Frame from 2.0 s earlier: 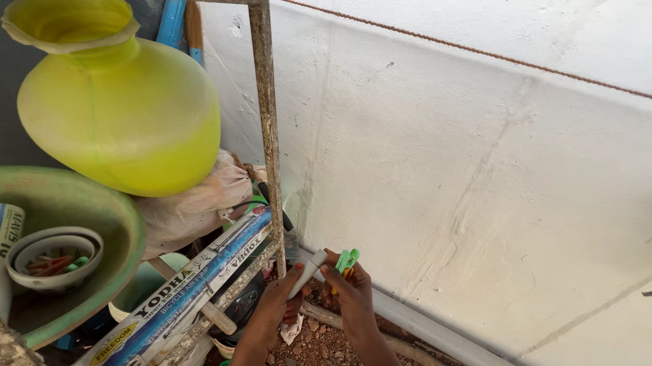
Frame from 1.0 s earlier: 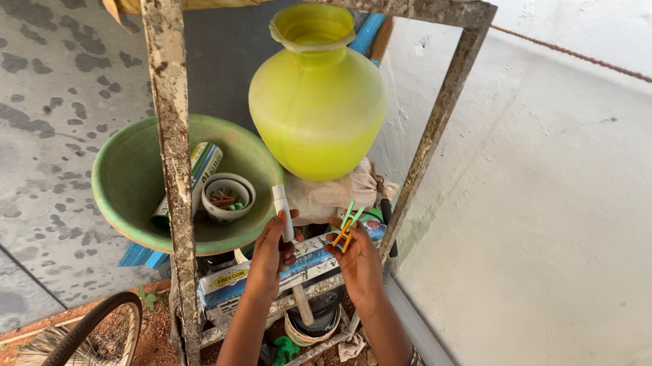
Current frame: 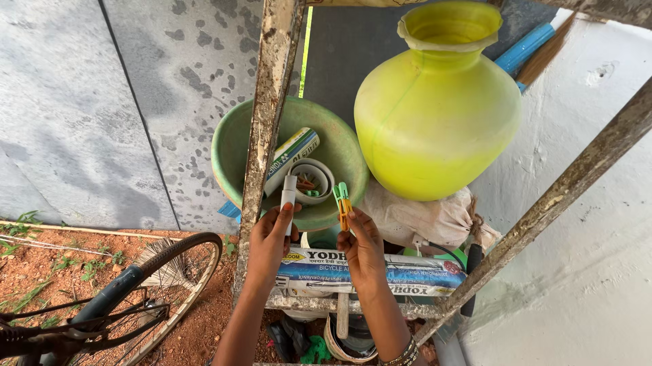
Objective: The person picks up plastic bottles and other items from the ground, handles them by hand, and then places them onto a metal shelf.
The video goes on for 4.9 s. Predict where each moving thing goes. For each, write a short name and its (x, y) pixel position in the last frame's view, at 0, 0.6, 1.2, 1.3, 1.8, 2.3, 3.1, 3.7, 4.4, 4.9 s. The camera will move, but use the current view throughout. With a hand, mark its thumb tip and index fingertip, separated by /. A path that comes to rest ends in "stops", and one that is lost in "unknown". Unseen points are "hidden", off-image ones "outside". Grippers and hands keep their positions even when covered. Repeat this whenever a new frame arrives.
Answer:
short grey plastic pipe piece: (288, 202) (282, 221) (316, 212) (320, 215) (346, 191) (324, 179) stops
bunch of green and orange clothespins: (342, 204) (321, 189) stops
left hand: (287, 207)/(299, 209) (282, 225)/(294, 229) (312, 223)/(316, 224) (318, 224)/(321, 226) (302, 218)/(305, 217) (290, 209)/(296, 207) (277, 203)/(295, 191) (269, 207)/(284, 193) (328, 208)/(335, 187) (346, 222)/(354, 204)
right hand: (354, 216)/(350, 212) (337, 198)/(338, 183) (327, 209)/(322, 196) (328, 210)/(326, 195) (353, 194)/(361, 185) (342, 192)/(347, 177) (306, 248)/(305, 224) (329, 182)/(342, 160) (333, 220)/(338, 195) (359, 241)/(356, 200)

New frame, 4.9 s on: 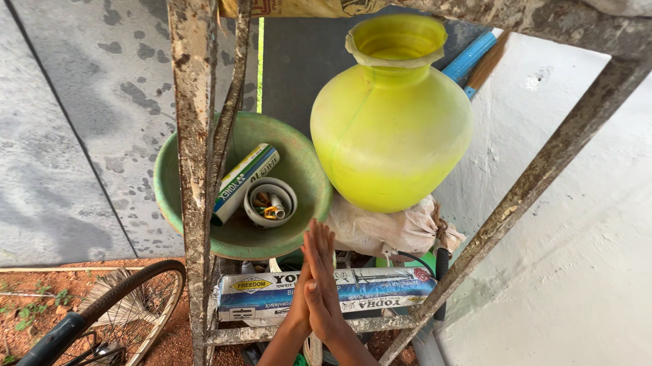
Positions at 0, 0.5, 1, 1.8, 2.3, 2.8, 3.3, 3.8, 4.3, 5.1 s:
left hand: (303, 256)/(313, 230) (351, 278)/(356, 251) (348, 344)/(370, 300) outside unknown
right hand: (314, 284)/(311, 232) (378, 289)/(366, 254) outside/(390, 314) outside unknown

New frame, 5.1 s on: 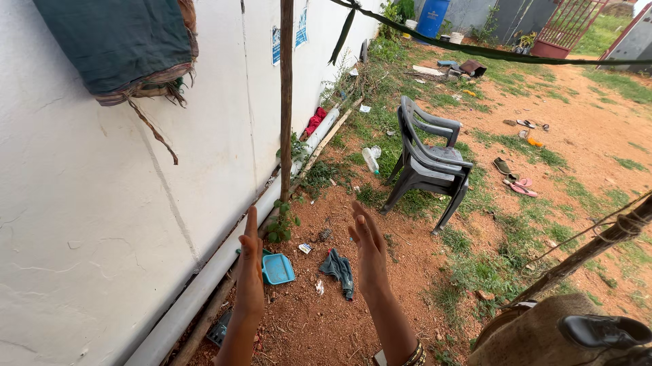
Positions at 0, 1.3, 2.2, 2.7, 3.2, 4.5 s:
left hand: (241, 241)/(249, 208) (303, 242)/(300, 235) (297, 223)/(280, 207) (286, 223)/(246, 199) (256, 240)/(220, 217) (289, 302)/(274, 274)
right hand: (361, 220)/(356, 203) (386, 229)/(381, 219) (337, 215)/(331, 213) (309, 217)/(321, 185) (294, 228)/(296, 196) (320, 294)/(328, 264)

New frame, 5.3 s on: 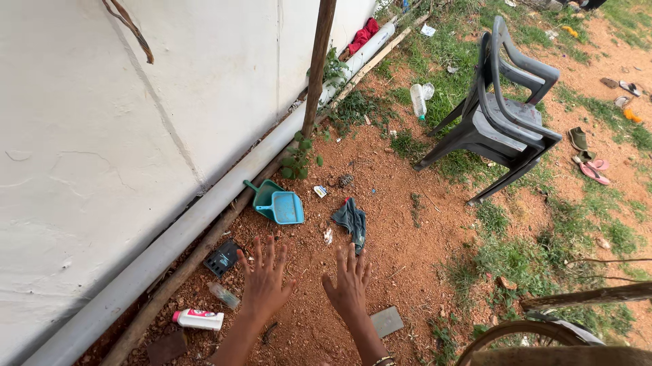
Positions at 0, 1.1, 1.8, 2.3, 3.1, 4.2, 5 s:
small clear plastic bottle: (224, 295) (224, 295) (224, 295) (224, 295) (224, 295) (248, 272) (252, 267)
left hand: (295, 280)/(283, 245) (266, 284)/(266, 261) (258, 274)/(255, 253) (256, 268)/(253, 248) (278, 279)/(280, 261) (261, 286)/(259, 273) (268, 258)/(268, 261)
right hand: (323, 277)/(341, 248) (295, 272)/(305, 252) (281, 271)/(285, 251) (283, 269)/(288, 249) (285, 265)/(288, 247) (293, 276)/(300, 258) (278, 285)/(281, 275)

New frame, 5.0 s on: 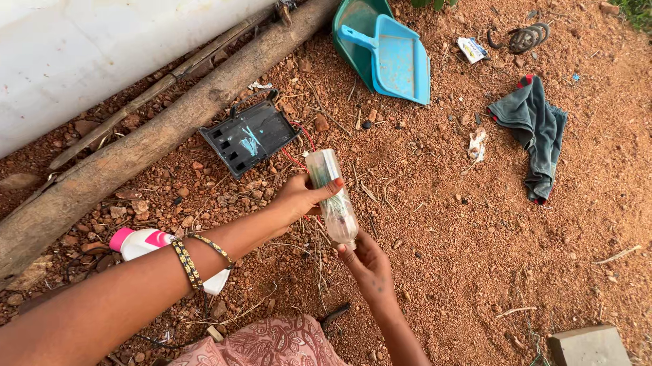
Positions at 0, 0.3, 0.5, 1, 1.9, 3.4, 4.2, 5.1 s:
small clear plastic bottle: (332, 198) (332, 194) (332, 193) (343, 187) (339, 186) (347, 154) stops
white bottle with pink cap and label: (166, 256) (166, 256) (166, 256) (166, 256) (198, 261) (322, 268) (361, 273) (381, 258)
left hand: (341, 184)/(332, 189) (339, 190)/(328, 181) (351, 212)/(306, 153) (330, 218)/(306, 140) (194, 276)/(219, 230) (314, 247)/(356, 251) (350, 204)/(353, 183) (356, 200)/(336, 164)
right hand: (339, 248)/(347, 227) (348, 242)/(355, 222) (346, 242)/(355, 220) (357, 236)/(358, 220) (366, 230)/(364, 216) (325, 276)/(337, 247) (341, 287)/(356, 249) (344, 276)/(375, 244)

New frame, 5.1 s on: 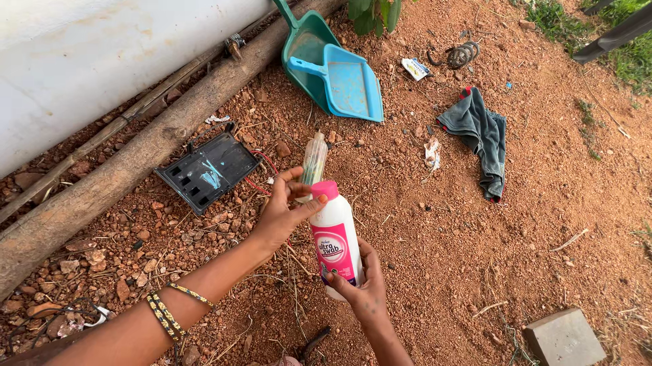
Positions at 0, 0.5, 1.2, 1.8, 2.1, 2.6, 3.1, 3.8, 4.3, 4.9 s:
small clear plastic bottle: (314, 163) (314, 163) (314, 163) (314, 163) (314, 163) (314, 163) (314, 163) (320, 181) (325, 190) (333, 211)
white bottle with pink cap and label: (335, 241) (330, 243) (333, 254) (318, 222) (322, 225) (320, 230) (317, 211) (277, 193) (278, 192) (302, 205)
left hand: (322, 201)/(302, 172) (324, 208)/(300, 165) (306, 194)/(311, 182) (279, 181)/(276, 178) (281, 176)/(280, 177) (284, 181)/(278, 177) (297, 200)/(281, 190) (274, 203)/(259, 190) (271, 205)/(272, 190) (308, 234)/(281, 195)
right hand: (325, 275)/(352, 241) (323, 277)/(348, 240) (364, 264)/(339, 258) (338, 269)/(369, 231) (339, 267)/(365, 238) (342, 269)/(355, 249) (330, 250)/(343, 238) (307, 201)/(333, 184) (318, 212)/(338, 196) (328, 242)/(346, 220)

